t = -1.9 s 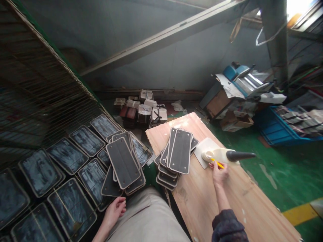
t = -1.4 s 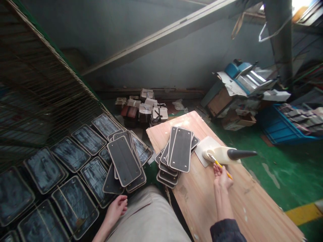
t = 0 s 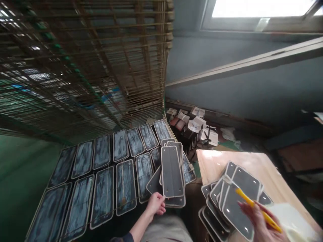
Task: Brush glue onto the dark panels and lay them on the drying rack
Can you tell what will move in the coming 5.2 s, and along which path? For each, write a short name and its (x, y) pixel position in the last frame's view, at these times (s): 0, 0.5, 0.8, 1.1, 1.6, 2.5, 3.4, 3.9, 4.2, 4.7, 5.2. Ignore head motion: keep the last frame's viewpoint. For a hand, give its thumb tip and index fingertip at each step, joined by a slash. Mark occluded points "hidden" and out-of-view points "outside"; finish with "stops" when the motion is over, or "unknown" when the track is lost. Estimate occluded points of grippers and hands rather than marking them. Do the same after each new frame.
yellow-handled glue brush: (229, 200) (173, 153) (172, 149) (173, 164) (167, 172) (165, 182) (173, 149) (175, 182) (172, 179) (171, 173) (170, 172)
left hand: (167, 193)/(163, 200) (162, 187)/(161, 195) (161, 186)/(160, 193) (161, 185)/(160, 192) (162, 186)/(160, 193) (161, 188)/(160, 192) (161, 187)/(160, 191) stops

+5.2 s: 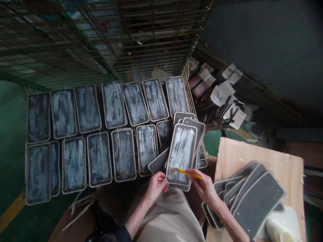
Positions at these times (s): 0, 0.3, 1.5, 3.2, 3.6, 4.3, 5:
yellow-handled glue brush: (187, 173) (193, 147) (203, 189) (187, 167) (205, 138) (190, 181) (203, 136)
dark panel with pale rim: (182, 155) (181, 156) (183, 156) (66, 169) stops
dark panel with pale rim: (194, 143) (194, 143) (194, 143) (194, 143) (194, 143) (185, 149) (185, 148)
right hand: (191, 177)/(188, 173) (195, 152)/(192, 147) (206, 198)/(203, 186) (190, 178)/(187, 168) (205, 144)/(202, 136) (193, 191)/(186, 183) (205, 141)/(202, 137)

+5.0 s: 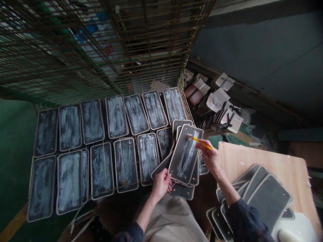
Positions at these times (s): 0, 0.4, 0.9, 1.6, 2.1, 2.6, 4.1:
yellow-handled glue brush: (199, 141) (191, 143) (193, 133) (186, 176) (200, 136) (198, 135) (199, 179)
right hand: (201, 145)/(199, 142) (191, 148)/(188, 145) (195, 138)/(192, 135) (190, 177)/(187, 174) (201, 142)/(199, 139) (201, 141)/(197, 138) (200, 184)/(197, 179)

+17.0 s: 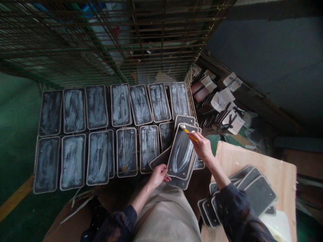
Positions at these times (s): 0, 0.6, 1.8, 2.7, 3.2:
yellow-handled glue brush: (189, 134) (185, 176) (193, 151) (188, 185) (189, 157)
right hand: (191, 139)/(188, 135) (190, 177)/(185, 176) (197, 153)/(192, 152) (190, 191)/(185, 186) (192, 161)/(188, 158)

